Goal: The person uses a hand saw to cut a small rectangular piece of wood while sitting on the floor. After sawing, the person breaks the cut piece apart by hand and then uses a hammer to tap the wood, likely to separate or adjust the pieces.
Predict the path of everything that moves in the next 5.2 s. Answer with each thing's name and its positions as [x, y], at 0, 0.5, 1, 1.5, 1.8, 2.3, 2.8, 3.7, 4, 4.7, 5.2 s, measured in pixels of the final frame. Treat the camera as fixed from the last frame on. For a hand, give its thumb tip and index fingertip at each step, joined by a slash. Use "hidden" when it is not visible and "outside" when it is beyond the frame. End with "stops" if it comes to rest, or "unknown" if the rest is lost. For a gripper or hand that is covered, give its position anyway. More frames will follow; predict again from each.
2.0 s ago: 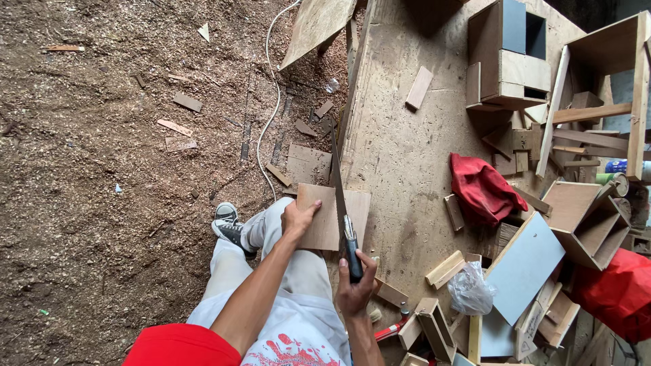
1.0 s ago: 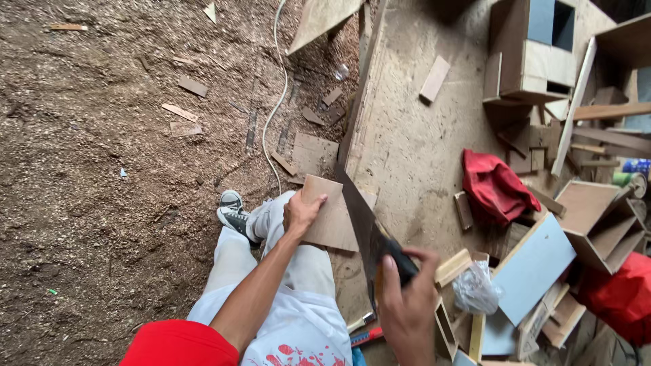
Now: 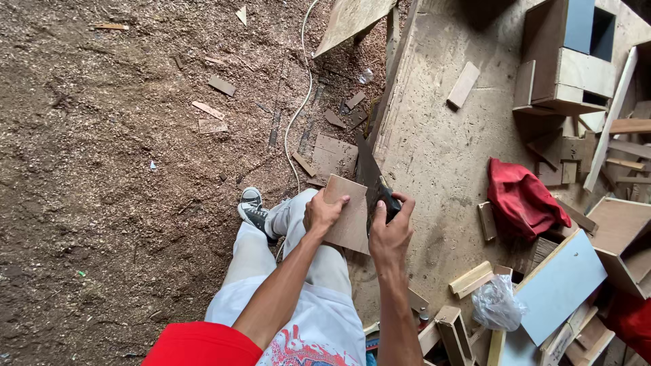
hand saw with black handle: [372, 185] [375, 186] [375, 187] [390, 211] [387, 210] [408, 254] [375, 176] [388, 212] [378, 184] [402, 215] [374, 174]
rectangular plywood board: [354, 216] [359, 209] [360, 209] [362, 210] [361, 210] [360, 214] [356, 209] [356, 212] [357, 204] stops
left hand: [348, 198]/[332, 192] [350, 191]/[337, 191] [350, 190]/[337, 190] [351, 189]/[333, 186] [350, 191]/[335, 185] [348, 193]/[332, 184] [350, 188]/[332, 182] [349, 187]/[336, 180] [351, 186]/[336, 180] [352, 184]/[338, 177] [352, 183]/[339, 184]
right hand: [382, 204]/[393, 196] [384, 215]/[392, 211] [380, 221]/[388, 219] [411, 230]/[420, 224] [404, 245]/[416, 241] [432, 292]/[448, 284] [387, 183]/[400, 178] [412, 212]/[429, 207] [395, 197]/[406, 193] [423, 212]/[438, 208] [389, 184]/[400, 178]

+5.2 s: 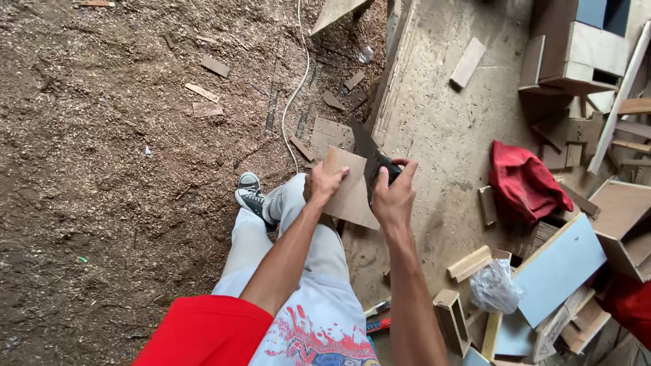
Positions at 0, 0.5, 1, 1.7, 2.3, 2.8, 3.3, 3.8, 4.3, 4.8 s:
hand saw with black handle: [371, 161] [373, 160] [395, 213] [368, 164] [373, 164] [379, 165] [378, 162] [384, 169] [406, 208] [377, 165]
left hand: [349, 170]/[336, 170] [347, 172]/[332, 165] [352, 168]/[339, 162] [345, 176]/[332, 171] [348, 171]/[329, 164] [363, 210]/[340, 155] [366, 205]/[339, 151] [362, 206]/[336, 149] [367, 205]/[341, 147] [351, 200]/[339, 148]
right hand: [387, 171]/[399, 165] [391, 162]/[405, 157] [429, 247]/[445, 239] [381, 178]/[395, 173] [389, 172]/[399, 167] [390, 175]/[399, 170] [385, 163]/[399, 156] [395, 160]/[407, 153] [429, 224]/[444, 216] [384, 172]/[395, 167]

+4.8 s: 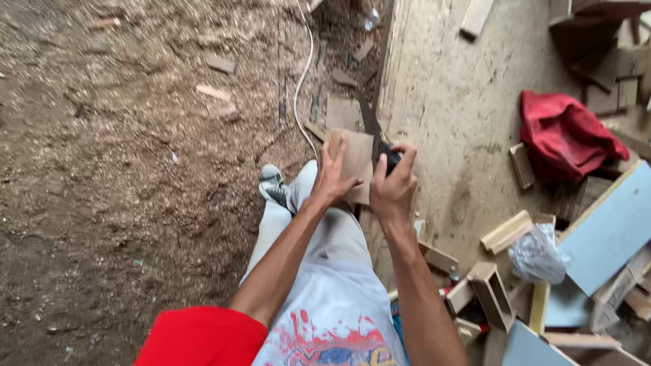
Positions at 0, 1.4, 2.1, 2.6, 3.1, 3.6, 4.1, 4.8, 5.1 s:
hand saw with black handle: [377, 142] [401, 74] [387, 170] [383, 172] [391, 189] [392, 192] [387, 181] [400, 179] [391, 177]
left hand: [363, 181]/[342, 129] [360, 174]/[342, 160] [354, 172]/[337, 159] [355, 169]/[337, 155] [356, 167]/[336, 153] [357, 168]/[335, 153] [352, 165]/[335, 151] stops
right hand: [386, 148]/[398, 141] [420, 107]/[424, 110] [408, 201]/[421, 191] [408, 209]/[421, 200] [412, 236]/[427, 225] [419, 239]/[437, 227] [424, 190]/[437, 181] [434, 182]/[446, 175] [417, 177]/[428, 170]

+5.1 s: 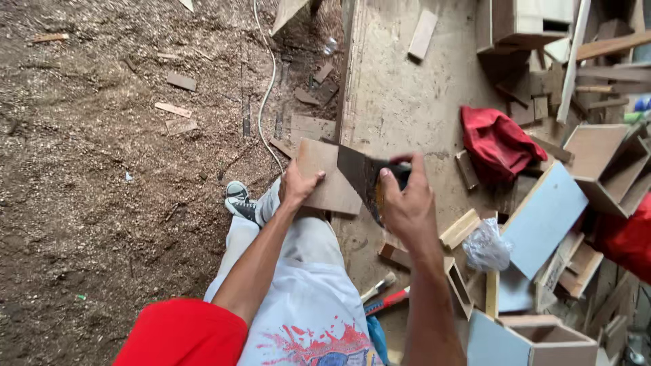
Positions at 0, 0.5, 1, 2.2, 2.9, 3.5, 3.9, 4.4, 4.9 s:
hand saw with black handle: [365, 175] [357, 172] [361, 181] [370, 170] [359, 167] [354, 164] [358, 183] [354, 160] [361, 181]
rectangular plywood board: [335, 178] [337, 182] [337, 178] [344, 171] [339, 174] [340, 175] [340, 169] [340, 168] [340, 159]
left hand: [325, 172]/[307, 159] [331, 176]/[314, 169] [328, 175]/[309, 161] [330, 170]/[312, 159] [328, 175]/[304, 159] [331, 175]/[307, 161] [325, 167]/[301, 152] [329, 163]/[305, 146] [332, 159]/[304, 144]
right hand: [388, 173]/[396, 168] [376, 174]/[387, 166] [379, 179]/[389, 172] [389, 173]/[398, 165] [370, 177]/[380, 169] [366, 187]/[378, 178] [362, 215]/[368, 218] [357, 200]/[359, 205] [369, 218]/[369, 218]

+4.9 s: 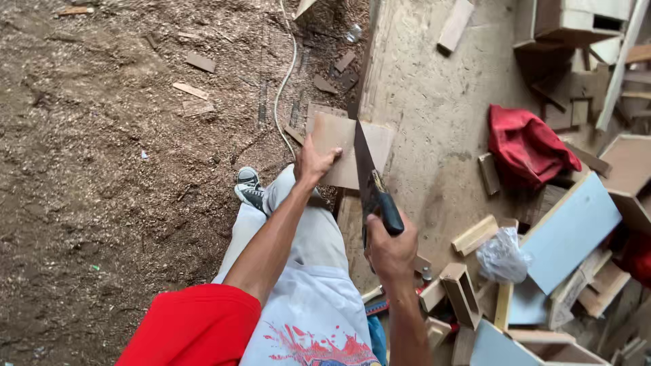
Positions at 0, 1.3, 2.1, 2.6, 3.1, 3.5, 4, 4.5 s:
hand saw with black handle: [368, 178] [367, 162] [377, 156] [367, 172] [380, 164] [385, 175] [394, 168] [402, 170]
rectangular plywood board: [350, 153] [349, 167] [352, 156] [347, 155] [359, 154] [347, 164] [345, 146] [366, 155]
left hand: [341, 151]/[314, 134] [341, 159]/[317, 145] [342, 155]/[316, 141] [338, 152]/[318, 144] [347, 148]/[326, 137] [342, 158]/[323, 132] [327, 142]/[321, 125] [350, 141]/[332, 118]
right hand: [374, 218]/[374, 218] [384, 149]/[399, 138] [400, 162]/[409, 157] [379, 207]/[393, 201] [384, 222]/[401, 221] [412, 211]/[423, 211] [440, 222]/[453, 223] [429, 222]/[448, 225]

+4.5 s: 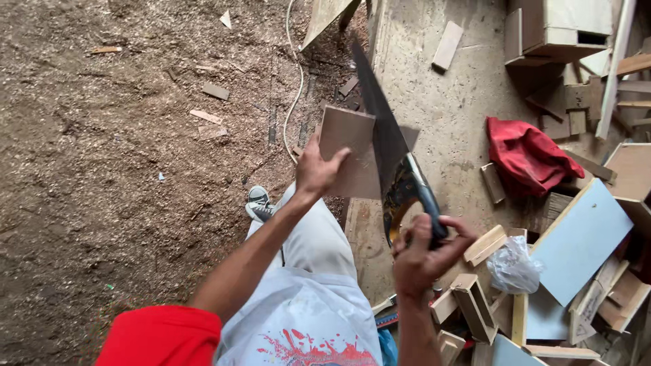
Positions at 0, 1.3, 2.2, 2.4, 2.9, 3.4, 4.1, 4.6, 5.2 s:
hand saw with black handle: [392, 153] [405, 198] [447, 125] stops
rectangular plywood board: [365, 157] [363, 153] [362, 158] [365, 165] [362, 166] [372, 156] [363, 153] [365, 148] [368, 170]
left hand: [349, 144]/[332, 123] [315, 137]/[319, 136] [330, 94]/[321, 113] [342, 101]/[328, 109] [378, 94]/[351, 126] [384, 84]/[365, 94] [379, 67]/[348, 102] [375, 63]/[352, 74] [343, 136]/[333, 134]
right hand: [424, 211]/[443, 214] [388, 216]/[405, 207] [421, 117]/[417, 134] [410, 113]/[410, 130] [392, 114]/[394, 142] [398, 102]/[399, 131] [438, 64]/[431, 80] [399, 91]/[401, 124] [393, 120]/[390, 142]

